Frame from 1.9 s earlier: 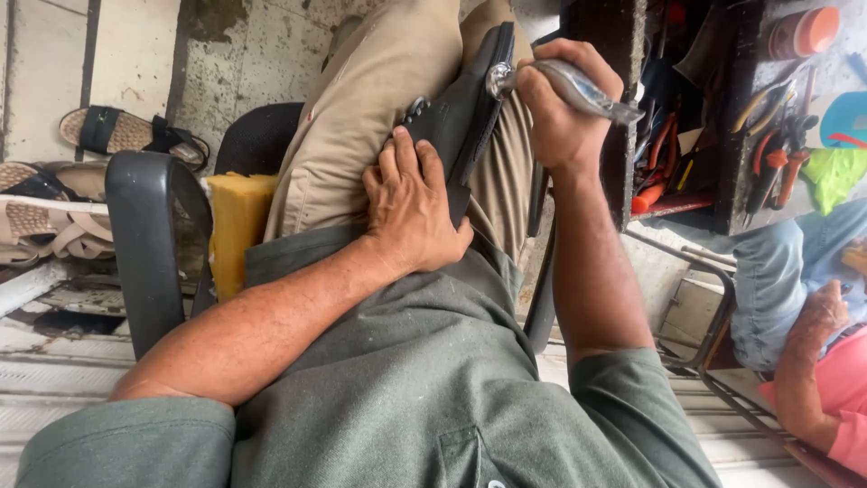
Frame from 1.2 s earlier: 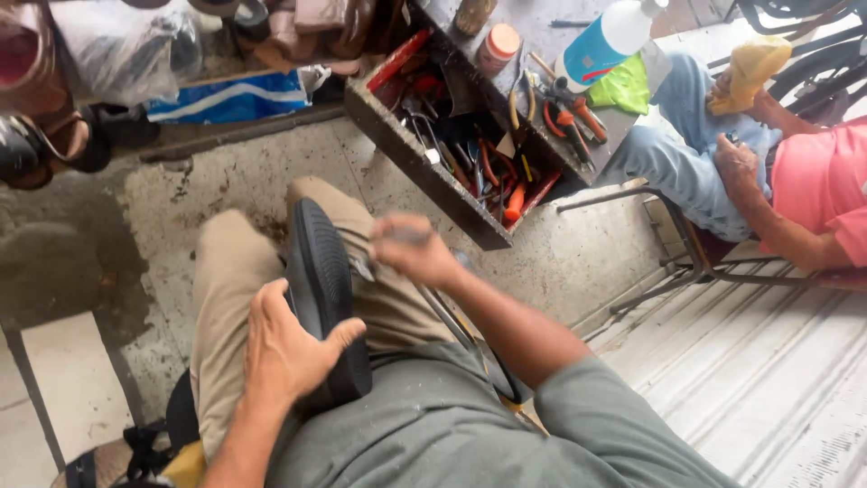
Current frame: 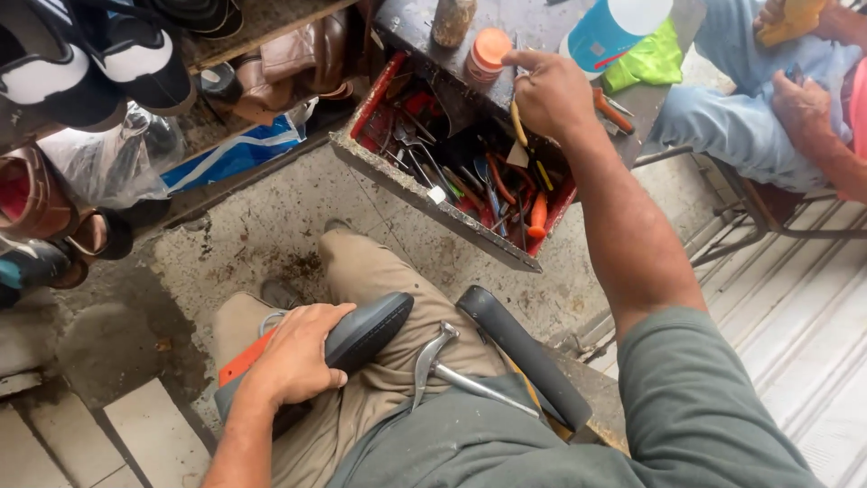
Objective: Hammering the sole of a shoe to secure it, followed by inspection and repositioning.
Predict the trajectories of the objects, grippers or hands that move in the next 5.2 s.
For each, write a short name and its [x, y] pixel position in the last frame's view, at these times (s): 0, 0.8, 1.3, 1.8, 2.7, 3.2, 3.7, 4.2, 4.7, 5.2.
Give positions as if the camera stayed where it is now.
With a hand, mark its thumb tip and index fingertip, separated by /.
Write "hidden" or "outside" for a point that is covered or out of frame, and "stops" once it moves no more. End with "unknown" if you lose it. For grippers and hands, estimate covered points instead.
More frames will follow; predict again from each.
grey lace-up shoe with black sole and orange last: [325, 350] [323, 349] [323, 350] [340, 370] [331, 344] [335, 345] [312, 351] [333, 348] [323, 359] [318, 345]
metal cobbler's hammer: [458, 377] [458, 377] [458, 377] [458, 374] [454, 288] [443, 232] [401, 293] [458, 335] [386, 287] [445, 182]
left hand: [342, 380]/[355, 309] [346, 383]/[354, 311] [344, 378]/[352, 309] [361, 379]/[357, 305] [352, 375]/[326, 329] [361, 378]/[334, 326] [315, 382]/[255, 360] [286, 351]/[269, 365] [288, 358]/[269, 361] [271, 366]/[258, 367]
right hand: [526, 77]/[500, 61] [483, 39]/outside [485, 29]/outside [448, 402]/[447, 374] [439, 322]/[438, 315] [438, 258]/[436, 268] [398, 318]/[405, 322] [446, 383]/[426, 344] [390, 321]/[397, 305] [450, 211]/[469, 225]

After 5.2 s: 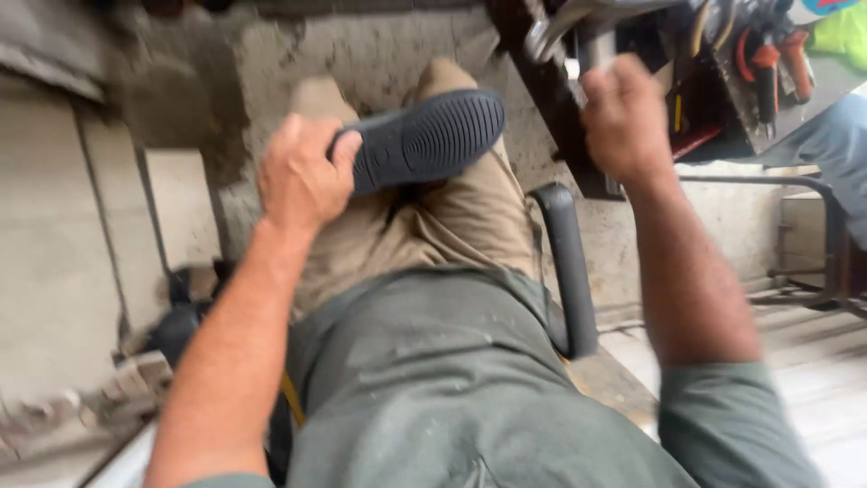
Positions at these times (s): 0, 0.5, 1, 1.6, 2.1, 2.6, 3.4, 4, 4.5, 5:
grey lace-up shoe with black sole and orange last: [400, 145] [383, 149] [398, 137] [395, 149] [406, 149] [396, 148] [406, 148] [409, 153] [401, 141] [409, 128]
metal cobbler's hammer: [599, 43] [541, 132] [551, 133] [464, 124] [492, 253] [492, 253] [492, 253] [492, 253] [489, 248] [512, 140]
left hand: [351, 139]/[337, 136] [337, 125]/[326, 118] [345, 107]/[332, 112] [358, 116]/[344, 125] [361, 122]/[353, 127] [347, 127]/[341, 126] [355, 135]/[346, 127] [363, 142]/[351, 135] [360, 113]/[348, 123] [367, 97]/[349, 120]
right hand: [591, 73]/[601, 98] [533, 149]/[528, 168] [533, 172]/[527, 165] [461, 160]/[482, 140] [506, 172]/[547, 110] outside outside unknown

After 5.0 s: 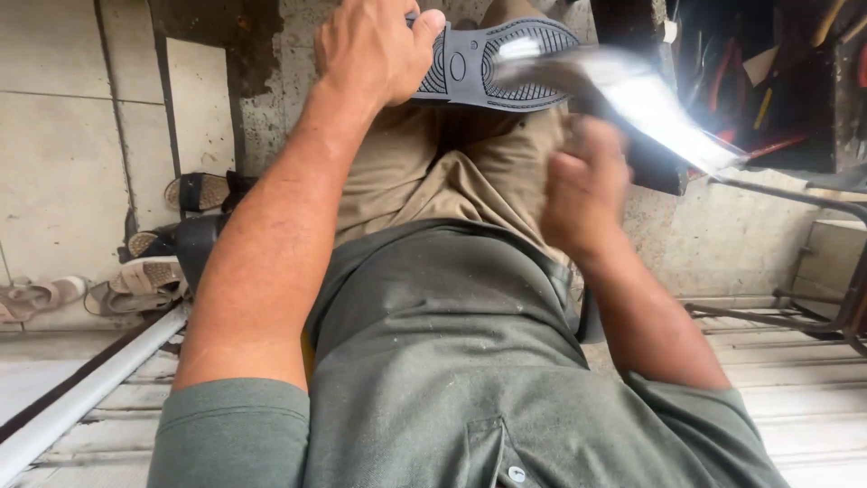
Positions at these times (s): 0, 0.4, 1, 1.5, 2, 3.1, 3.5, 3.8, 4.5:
grey lace-up shoe with black sole and orange last: [477, 65] [472, 84] [462, 82] [457, 87] [450, 106] [466, 87] [473, 88] [466, 77] [465, 104]
metal cobbler's hammer: [596, 102] [520, 72] [650, 111] [684, 65] [572, 103] [515, 80] [449, 85] [513, 96] [507, 226]
left hand: [440, 18]/[412, 42] [439, 44]/[407, 58] [415, 49]/[400, 50] [410, 61]/[395, 57] [415, 67]/[401, 44] [418, 123]/[407, 36] [417, 122]/[398, 24] [411, 120]/[399, 28] [392, 127]/[403, 28]
right hand: [601, 143]/[569, 127] [515, 109]/[524, 91] [630, 146]/[634, 137] [647, 105]/[642, 113] [568, 121]/[584, 109] [537, 126]/[543, 126] [459, 125]/[479, 140] [487, 139]/[486, 150] [527, 239]/[558, 144]

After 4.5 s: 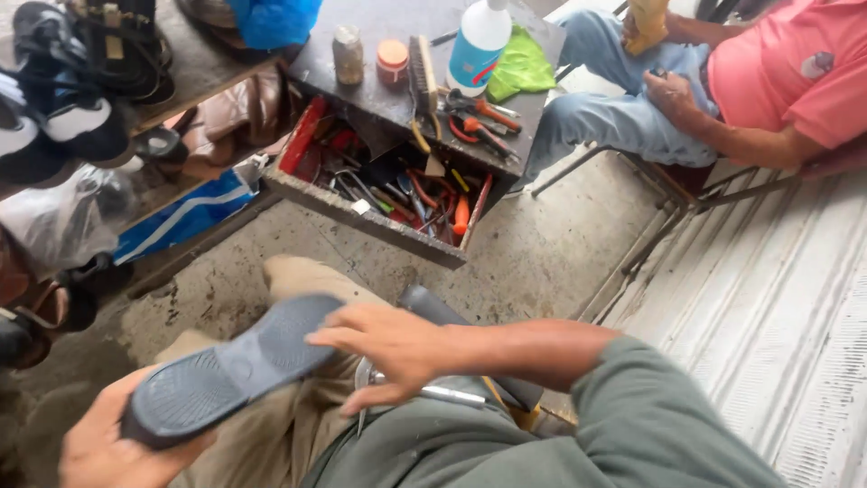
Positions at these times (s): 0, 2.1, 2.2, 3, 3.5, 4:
grey lace-up shoe with black sole and orange last: [237, 373] [235, 317] [229, 319] [258, 353] [253, 357] [249, 359]
left hand: [213, 426]/[167, 367] [215, 392]/[207, 342] [120, 365]/[166, 325] [231, 354]/[259, 353] [228, 360]/[252, 356] [233, 363]/[244, 359]
right hand: [348, 412]/[313, 339] [249, 304]/[227, 286] [244, 309]/[227, 282] [250, 303]/[249, 324] [256, 299]/[261, 319] [232, 320]/[271, 310]

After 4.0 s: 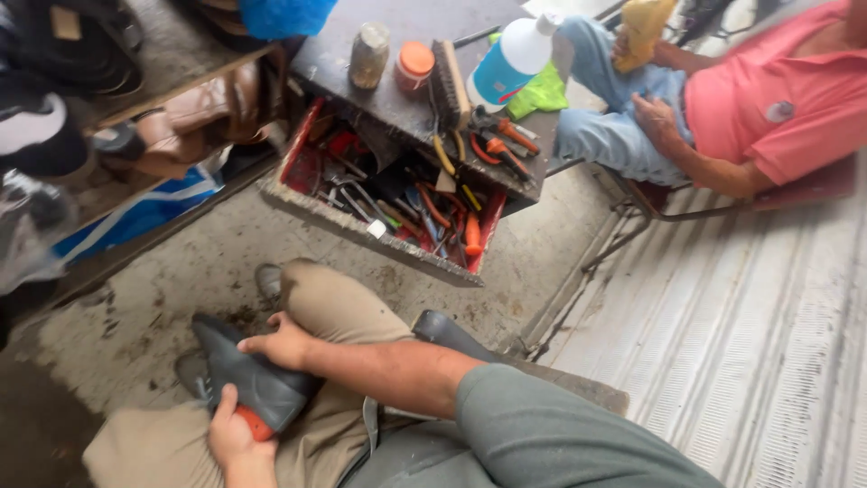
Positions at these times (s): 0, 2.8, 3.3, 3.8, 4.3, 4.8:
grey lace-up shoe with black sole and orange last: [251, 380] outside outside outside outside outside
left hand: [230, 383]/[238, 375] [320, 478]/[268, 459] unknown
right hand: [239, 343]/[271, 322] outside outside/[334, 444] outside outside/[343, 473] outside/[312, 435]

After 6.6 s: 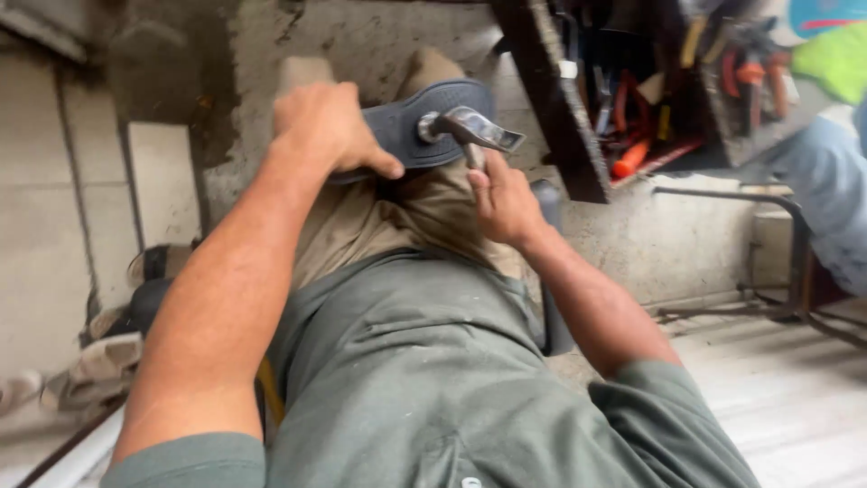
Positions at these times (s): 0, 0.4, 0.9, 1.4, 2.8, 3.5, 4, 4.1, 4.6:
metal cobbler's hammer: [471, 149] [491, 160] [494, 163] [500, 162] [562, 118] [531, 88] [531, 41] [519, 72] [428, 80]
left hand: [400, 174]/[344, 114] [388, 162]/[318, 101] [399, 161]/[342, 113] [402, 152]/[343, 97] [360, 102]/[319, 83] [361, 110]/[313, 76] [358, 95]/[321, 91] [349, 79]/[323, 100] [339, 76]/[331, 72]
right hand: [471, 172]/[474, 169] [486, 179]/[482, 187] [487, 180]/[484, 184] [490, 179]/[489, 188] [543, 175]/[547, 164] [524, 113]/[520, 128] [513, 92]/[524, 97] [485, 112]/[484, 108] [431, 114]/[454, 107]

